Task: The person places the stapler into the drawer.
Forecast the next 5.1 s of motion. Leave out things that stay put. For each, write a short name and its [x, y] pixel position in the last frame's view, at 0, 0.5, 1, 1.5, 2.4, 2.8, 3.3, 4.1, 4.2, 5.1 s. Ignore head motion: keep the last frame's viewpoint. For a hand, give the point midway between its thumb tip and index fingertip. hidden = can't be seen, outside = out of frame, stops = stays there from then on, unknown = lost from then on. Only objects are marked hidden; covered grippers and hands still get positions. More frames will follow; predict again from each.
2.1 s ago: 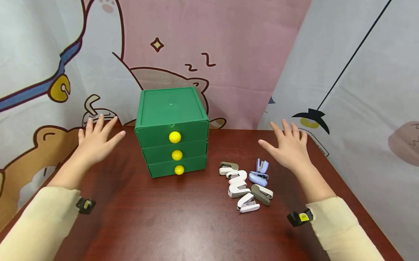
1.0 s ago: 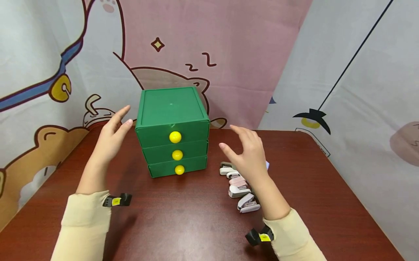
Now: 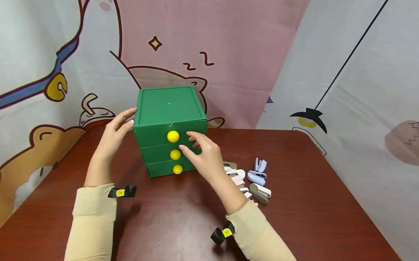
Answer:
green drawer with yellow knob: [171, 133] [171, 133] [171, 134] [172, 142] [175, 155] stops
right hand: [188, 141] [179, 139] [176, 138] [179, 149] [183, 167] [191, 164] [226, 152] [228, 161] [228, 162] [225, 166]

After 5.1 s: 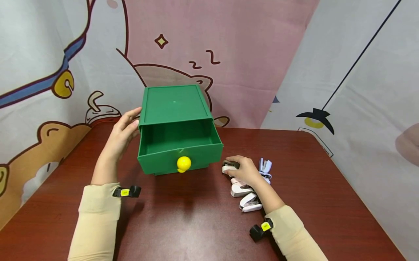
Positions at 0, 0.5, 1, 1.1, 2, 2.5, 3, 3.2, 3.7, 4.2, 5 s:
olive and white mini stapler: [230, 167] [231, 162] [233, 155] [234, 153] [226, 127] [205, 127] [201, 134] [196, 139] [201, 142] stops
right hand: [230, 165] [230, 160] [232, 152] [232, 150] [223, 123] [203, 124] [199, 132] [200, 130] [212, 131] [242, 140] [248, 167]

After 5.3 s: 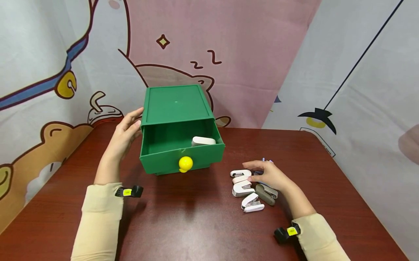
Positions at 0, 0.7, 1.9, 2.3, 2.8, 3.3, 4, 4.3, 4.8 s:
pale pink and white mini stapler: [241, 175] [241, 176] [247, 158] [249, 150] [246, 142] [216, 132] [192, 130] [188, 133] [177, 147]
right hand: [250, 173] [248, 176] [256, 159] [259, 151] [256, 143] [227, 135] [201, 131] [196, 134] [196, 136]

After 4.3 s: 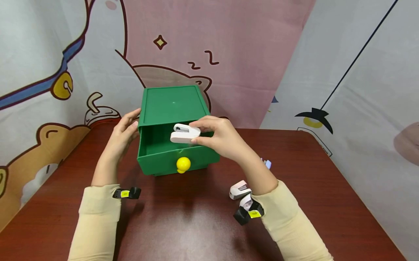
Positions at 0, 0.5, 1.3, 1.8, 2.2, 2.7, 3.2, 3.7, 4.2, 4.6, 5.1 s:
pale pink and white mini stapler: [185, 134] [174, 148] stops
pale pink and white mini stapler: [240, 191] [240, 191] [240, 191] [240, 191] [240, 191] [240, 191] [239, 191] [240, 191] [239, 191] [240, 184] [238, 174]
right hand: [194, 135] [193, 137] [207, 137] [228, 152] [233, 168] [237, 180] [241, 188] [239, 191] [238, 192] [240, 184] [238, 175]

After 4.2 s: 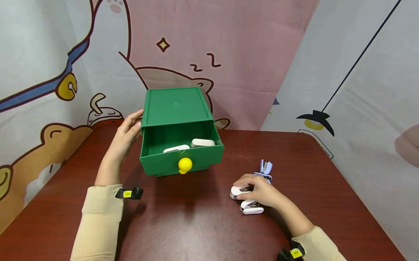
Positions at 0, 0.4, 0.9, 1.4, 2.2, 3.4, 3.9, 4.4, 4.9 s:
pale pink and white mini stapler: [240, 192] [241, 185] [240, 174] [236, 165] [217, 140] [173, 134] [173, 139] [166, 142] [166, 142]
right hand: [239, 193] [241, 185] [240, 176] [237, 165] [216, 140] [170, 134] [171, 135] [172, 131] [177, 131]

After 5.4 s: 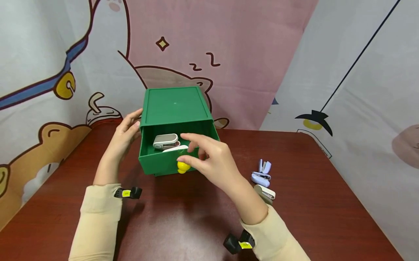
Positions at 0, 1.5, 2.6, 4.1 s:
green drawer with yellow knob: [177, 156] [176, 140] [177, 133] [177, 133]
green drawer with yellow knob: hidden [176, 153] [176, 153] [181, 164]
right hand: [184, 150] [182, 145] [191, 145] [187, 172]

